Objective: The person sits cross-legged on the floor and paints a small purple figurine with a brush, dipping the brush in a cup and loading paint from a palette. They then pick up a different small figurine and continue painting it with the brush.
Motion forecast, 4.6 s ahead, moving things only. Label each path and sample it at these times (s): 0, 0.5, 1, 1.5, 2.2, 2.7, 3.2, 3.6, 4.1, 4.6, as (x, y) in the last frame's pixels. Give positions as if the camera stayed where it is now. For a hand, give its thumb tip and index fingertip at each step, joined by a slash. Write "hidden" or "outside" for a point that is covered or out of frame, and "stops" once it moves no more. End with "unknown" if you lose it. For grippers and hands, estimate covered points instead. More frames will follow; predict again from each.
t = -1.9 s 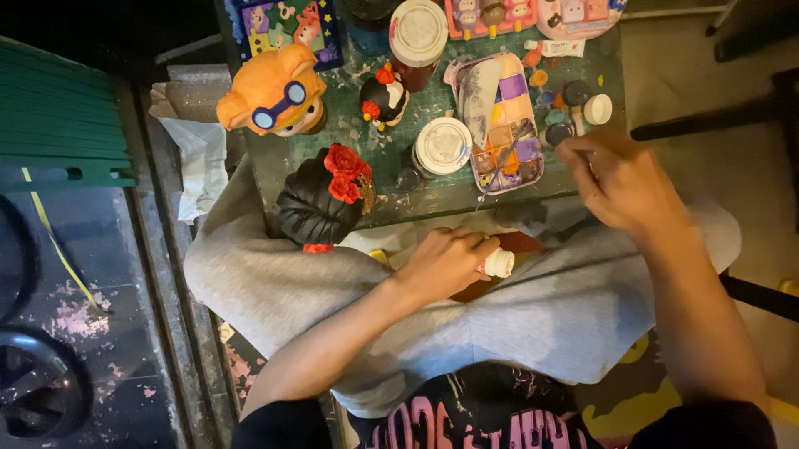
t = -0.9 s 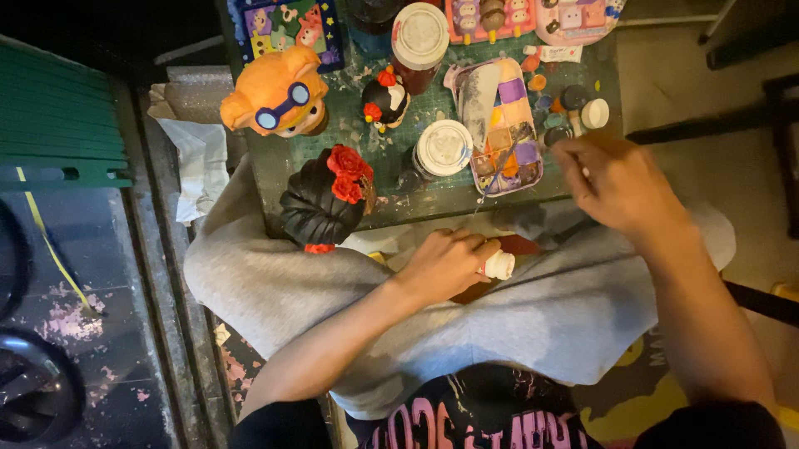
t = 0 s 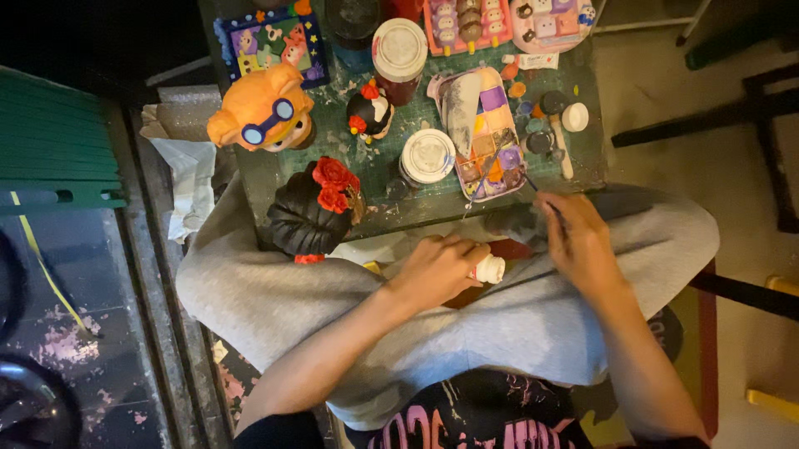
thin dark paintbrush: (544, 200) (537, 208) (541, 198) (556, 196) (578, 163) (552, 166) (529, 169) (527, 168) (523, 159) (529, 155)
left hand: (477, 287)/(482, 254) (485, 294)/(490, 260) (486, 276)/(495, 239) (481, 278)/(492, 241) (478, 279)/(488, 244) (479, 281)/(488, 246) (478, 280)/(487, 246) stops
right hand: (546, 209)/(543, 195) (542, 214)/(537, 196) (545, 215)/(541, 197) (559, 209)/(555, 195) (569, 162)/(567, 159) (548, 175)/(549, 166) (537, 182)/(529, 166) (537, 181)/(527, 164) (535, 173)/(528, 161) (542, 168)/(533, 157)

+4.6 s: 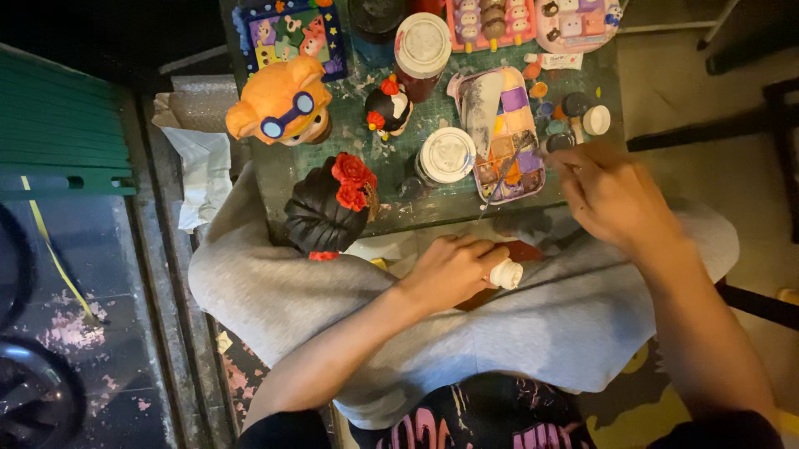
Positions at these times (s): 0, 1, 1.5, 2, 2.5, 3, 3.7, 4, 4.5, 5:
thin dark paintbrush: (554, 158) (552, 158) (552, 157) (556, 155) (567, 206) (566, 207) (553, 213) (557, 207) (590, 205) (584, 198)
right hand: (567, 173)/(558, 160) (559, 168)/(556, 161) (556, 165)/(555, 156) (563, 166)/(562, 155) (570, 221)/(562, 199) (575, 237)/(568, 212) (574, 260)/(555, 222) (576, 247)/(565, 217) (590, 208)/(581, 200) (580, 199)/(575, 187)

